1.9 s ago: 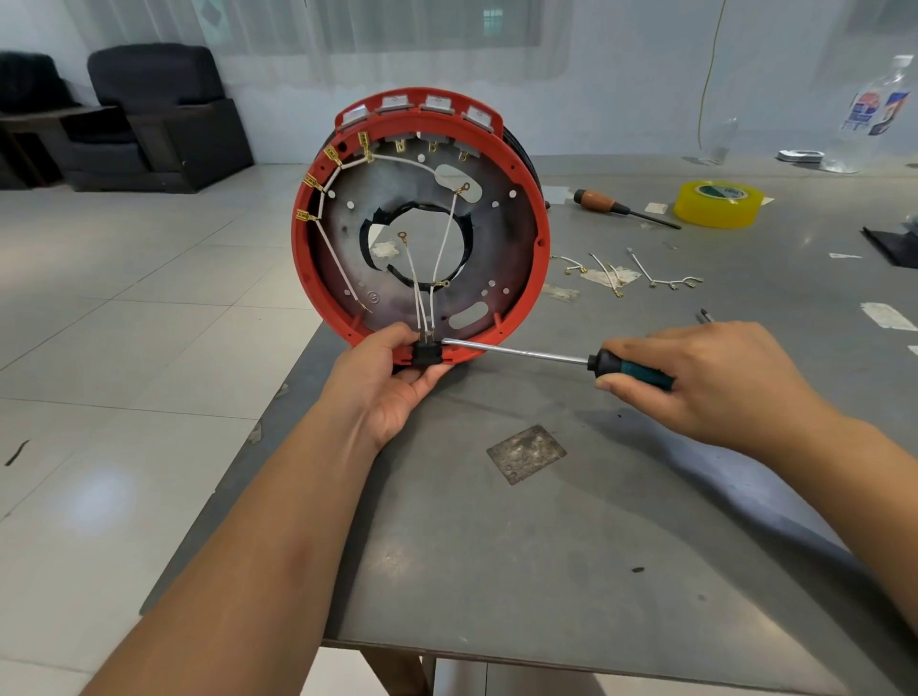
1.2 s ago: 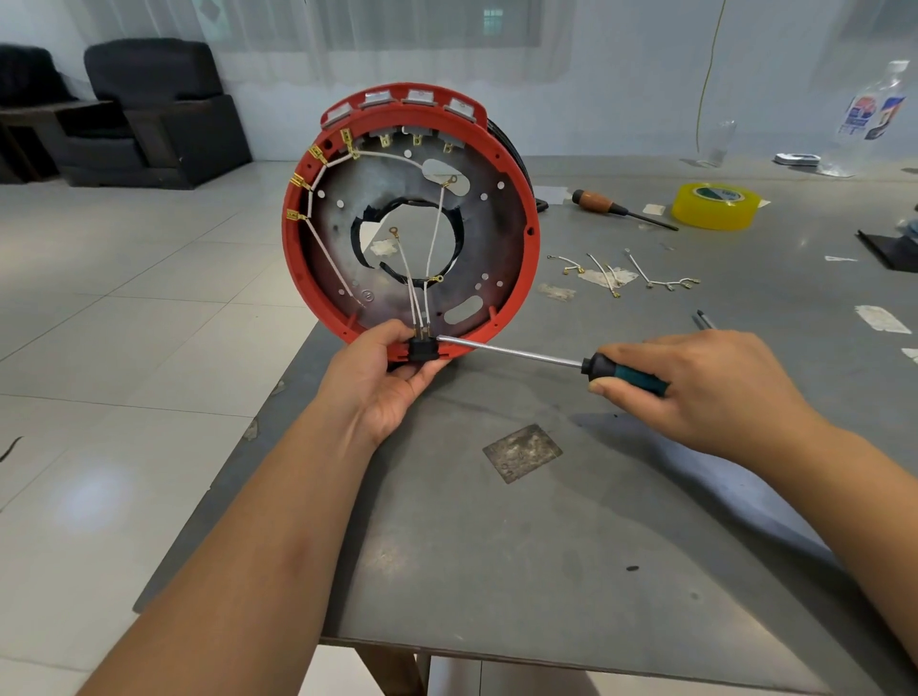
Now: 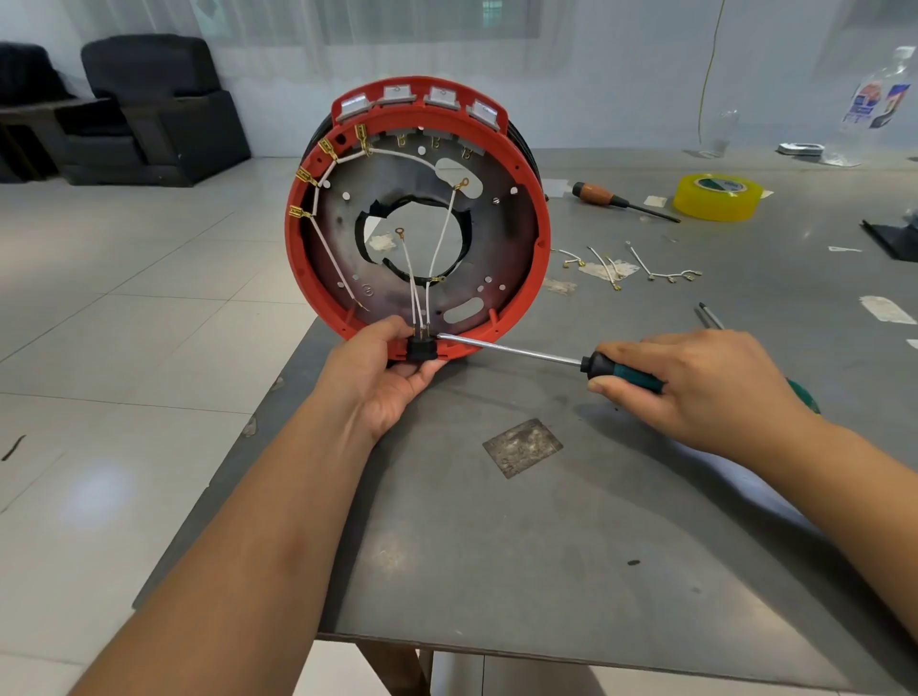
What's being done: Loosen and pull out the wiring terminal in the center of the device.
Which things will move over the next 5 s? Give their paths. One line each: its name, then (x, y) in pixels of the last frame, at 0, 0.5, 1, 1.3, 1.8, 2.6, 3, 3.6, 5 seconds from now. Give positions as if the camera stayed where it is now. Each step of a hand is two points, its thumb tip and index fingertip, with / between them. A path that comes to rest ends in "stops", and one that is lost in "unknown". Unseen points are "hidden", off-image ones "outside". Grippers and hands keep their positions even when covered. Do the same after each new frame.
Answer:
round red and black appliance base: (417, 221) (402, 216) (419, 218) (421, 219) (414, 216) (408, 212) (404, 212) (422, 214) (400, 212)
teal-handled flathead screwdriver: (585, 363) (579, 366) (591, 361) (590, 363) (582, 371) (574, 374) (576, 372) (596, 360) (571, 375)
long white wire with brass terminals: (377, 151) (347, 150) (372, 149) (380, 143) (373, 140) (367, 134) (361, 132) (391, 133) (361, 133)
left hand: (420, 338)/(414, 330) (417, 336)/(412, 328) (421, 338)/(417, 328) (422, 332)/(426, 325) (418, 325)/(419, 325) (418, 316)/(414, 316) (417, 316)/(410, 314) (421, 322)/(414, 314) (413, 315)/(405, 312)
right hand: (604, 379)/(596, 357) (598, 377)/(592, 359) (609, 372)/(603, 356) (606, 376)/(597, 357) (595, 385)/(587, 366) (582, 395)/(599, 380) (583, 395)/(592, 378) (611, 377)/(603, 358) (580, 397)/(592, 382)

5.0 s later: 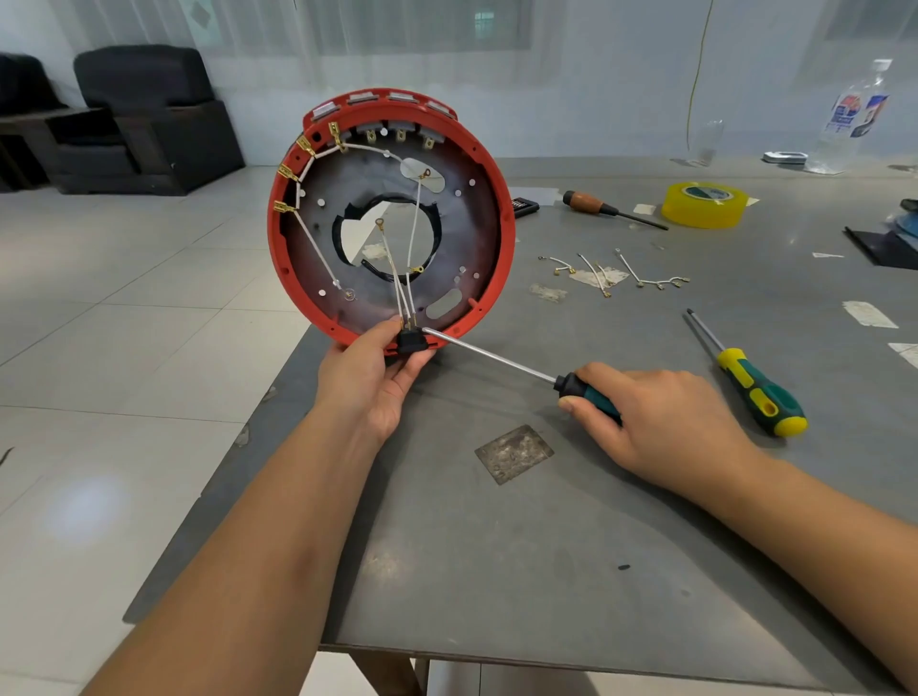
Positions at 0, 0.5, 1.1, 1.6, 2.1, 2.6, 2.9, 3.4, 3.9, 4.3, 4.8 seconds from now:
round red and black appliance base: (392, 222) (387, 221) (397, 211) (442, 230) (453, 229) (467, 231) (471, 234) (477, 238) (451, 237) (450, 240) (456, 273)
teal-handled flathead screwdriver: (559, 382) (555, 383) (571, 398) (556, 396) (545, 394) stops
long white wire with brass terminals: (353, 145) (345, 144) (373, 124) (417, 138) (437, 137) (463, 141) (468, 144) (502, 135) (460, 137) (453, 169) (460, 149)
left hand: (406, 323)/(398, 321) (405, 320)/(391, 317) (398, 303)/(376, 303) (437, 304)/(425, 313) (441, 306)/(425, 315) (455, 324)/(418, 321) (456, 328)/(421, 323) (462, 331)/(426, 324) (447, 325)/(444, 324) (433, 300)/(400, 314) (411, 284)/(362, 283)
right hand: (570, 404)/(582, 389) (565, 406)/(582, 392) (587, 409)/(569, 379) (559, 393)/(559, 368) (472, 305)/(469, 323) (472, 316)/(469, 322) (473, 317)/(472, 325) (486, 307)/(475, 315) (494, 314)/(491, 325) (523, 305)/(520, 313) (532, 292)/(522, 293)

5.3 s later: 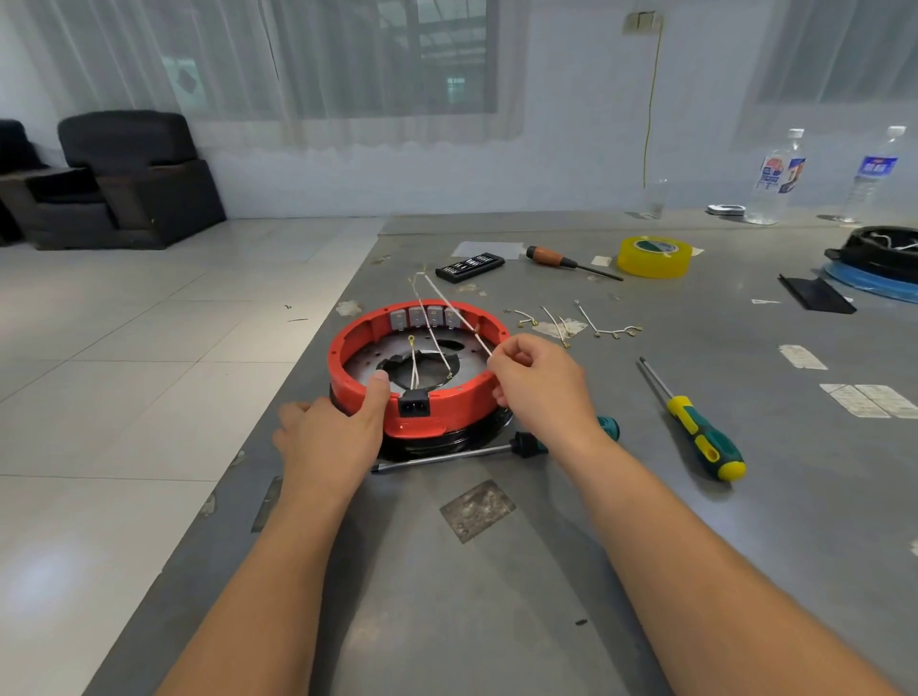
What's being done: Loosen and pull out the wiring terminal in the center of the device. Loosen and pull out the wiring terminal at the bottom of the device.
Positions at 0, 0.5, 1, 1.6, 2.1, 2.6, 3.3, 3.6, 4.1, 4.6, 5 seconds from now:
round red and black appliance base: (420, 379) (436, 367) (436, 367) (436, 367) (436, 367) (436, 367) (436, 367) (436, 367) (436, 367) (426, 372) (442, 327)
long white wire with brass terminals: (427, 278) (505, 176) (479, 214) (536, 226) (552, 252) (589, 274) (588, 292) (597, 295) (616, 296) stops
left hand: (372, 370)/(356, 422) (396, 324)/(355, 285) (454, 283)/(461, 302) (529, 279)/(550, 327) (535, 312)/(528, 331) (465, 386)/(451, 395) (463, 386)/(450, 404) (461, 384)/(452, 399) (434, 372)/(433, 374) (378, 363)/(344, 349) (399, 353)/(353, 324)
right hand: (498, 355)/(485, 356) (529, 336)/(524, 334) (529, 358)/(522, 356) (539, 355)/(526, 330) (551, 346)/(547, 357) (606, 329)/(594, 327) (619, 327)/(622, 325) (612, 332)/(615, 330) (565, 324)/(569, 326) (491, 352)/(502, 375) (524, 345)/(524, 355)

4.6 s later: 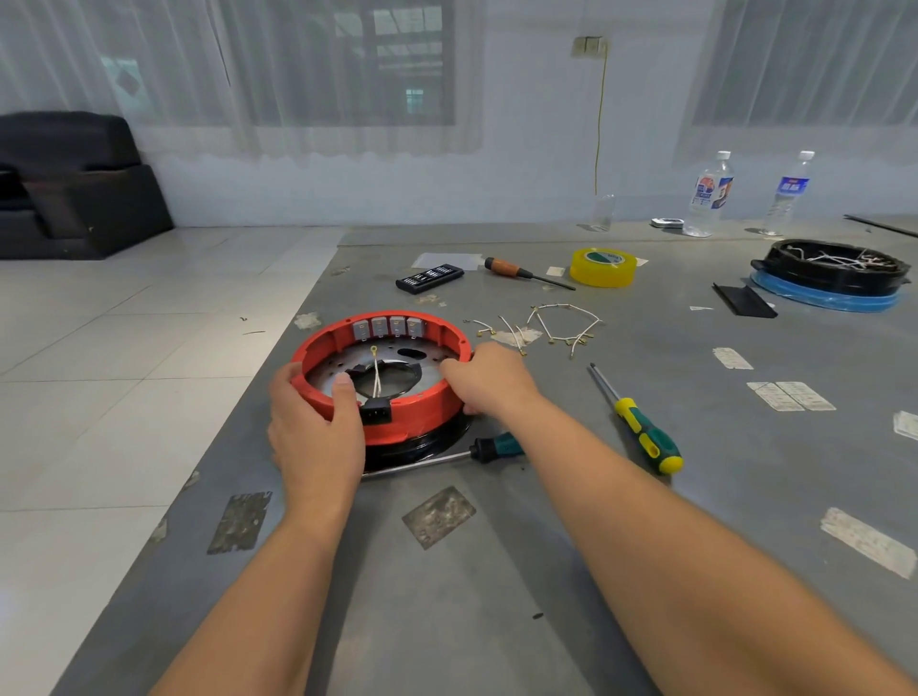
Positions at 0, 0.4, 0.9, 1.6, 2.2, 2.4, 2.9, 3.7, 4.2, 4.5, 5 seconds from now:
round red and black appliance base: (383, 385) (398, 340) (408, 325) (393, 325) (390, 326) (389, 327) (389, 326) (380, 323) (396, 322) (384, 319) (383, 320)
teal-handled flathead screwdriver: (476, 452) (476, 452) (476, 452) (478, 454) (472, 433) (468, 417) (460, 408) (467, 404) (492, 395) (519, 351) (511, 361)
left hand: (337, 376)/(302, 363) (358, 366)/(311, 338) (384, 384)/(375, 378) (368, 379)/(364, 375) (360, 379)/(360, 377) (361, 377)/(361, 376) (372, 380)/(371, 377) (349, 377)/(330, 365) (346, 372)/(337, 369) (359, 395)/(330, 372) (368, 404)/(338, 375)
right hand: (450, 362)/(461, 384) (481, 355)/(481, 364) (485, 344)/(481, 341) (474, 470)/(481, 436) (477, 440)/(489, 408) (486, 402)/(500, 357) (453, 400)/(489, 363) (484, 376)/(511, 354) (508, 386)/(547, 337) (541, 343)/(591, 312) (532, 337)/(584, 313)

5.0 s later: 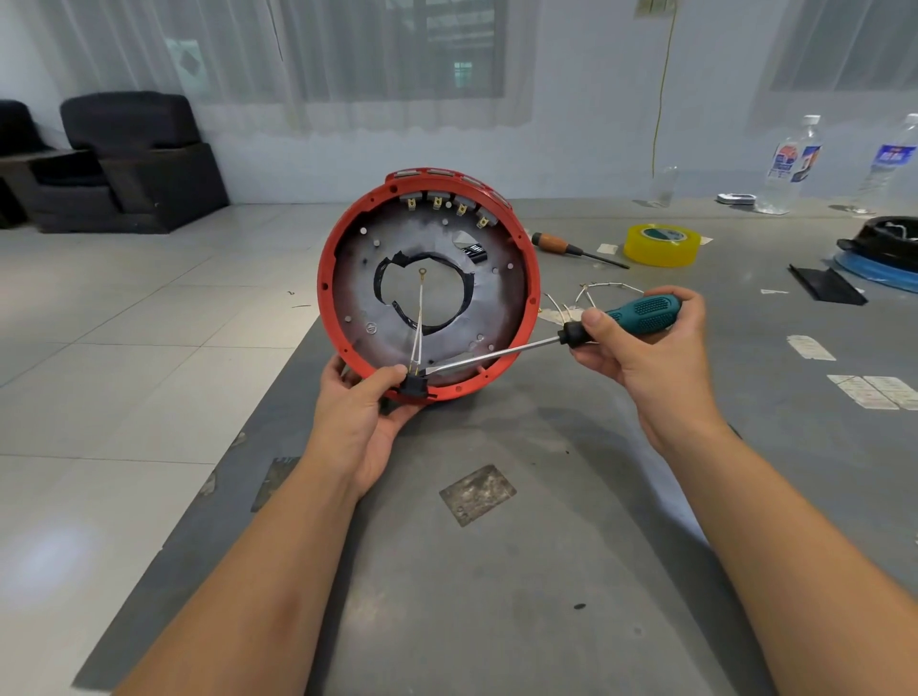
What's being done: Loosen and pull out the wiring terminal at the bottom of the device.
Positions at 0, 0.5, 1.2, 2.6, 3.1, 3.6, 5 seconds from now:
round red and black appliance base: (427, 286) (434, 287) (396, 280) (421, 284) (427, 280) (403, 274) (376, 269)
teal-handled flathead screwdriver: (561, 337) (562, 336) (550, 355) (555, 349) (553, 341) (542, 350) (534, 369)
left hand: (408, 376)/(379, 345) (412, 377)/(386, 346) (405, 370)/(371, 343) (397, 375)/(364, 332) (366, 353)/(356, 331) (360, 366)/(351, 347) (348, 365)/(336, 356)
right hand: (585, 311)/(645, 288) (583, 301)/(636, 289) (575, 325)/(626, 318) (580, 314)/(634, 307) (577, 306)/(633, 297) (565, 319)/(616, 317) (561, 344)/(598, 354)

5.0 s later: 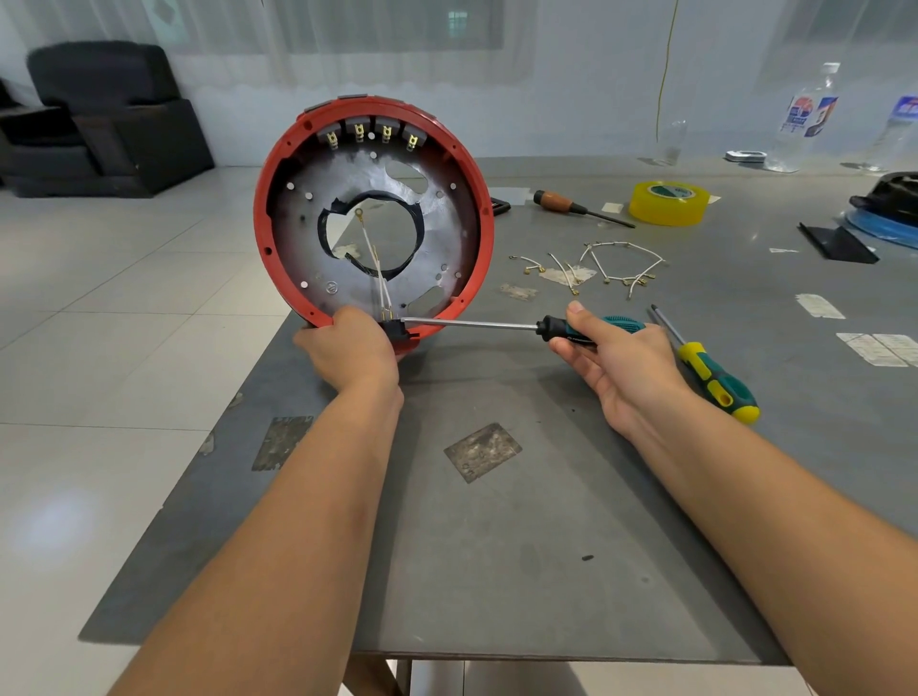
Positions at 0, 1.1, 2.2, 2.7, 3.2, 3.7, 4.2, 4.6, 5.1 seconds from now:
round red and black appliance base: (374, 222) (375, 219) (367, 223) (355, 222) (341, 218) (354, 222) (354, 200) (404, 220) (418, 228)
teal-handled flathead screwdriver: (539, 327) (545, 316) (533, 330) (528, 334) (522, 332) (538, 324) (533, 346) (514, 379) (517, 384)
left hand: (347, 325)/(335, 316) (347, 325)/(341, 310) (339, 326)/(324, 318) (329, 325)/(318, 320) (328, 324)/(325, 318) (337, 317)/(324, 315) (364, 311)/(336, 303) (393, 317)/(359, 306) (396, 318)/(366, 311)
right hand: (569, 300)/(606, 312) (575, 284)/(620, 292) (560, 306)/(577, 326) (552, 313)/(566, 332) (547, 314)/(561, 333) (566, 300)/(595, 312) (557, 310)/(600, 304) (534, 356)/(579, 350) (504, 310)/(507, 310)

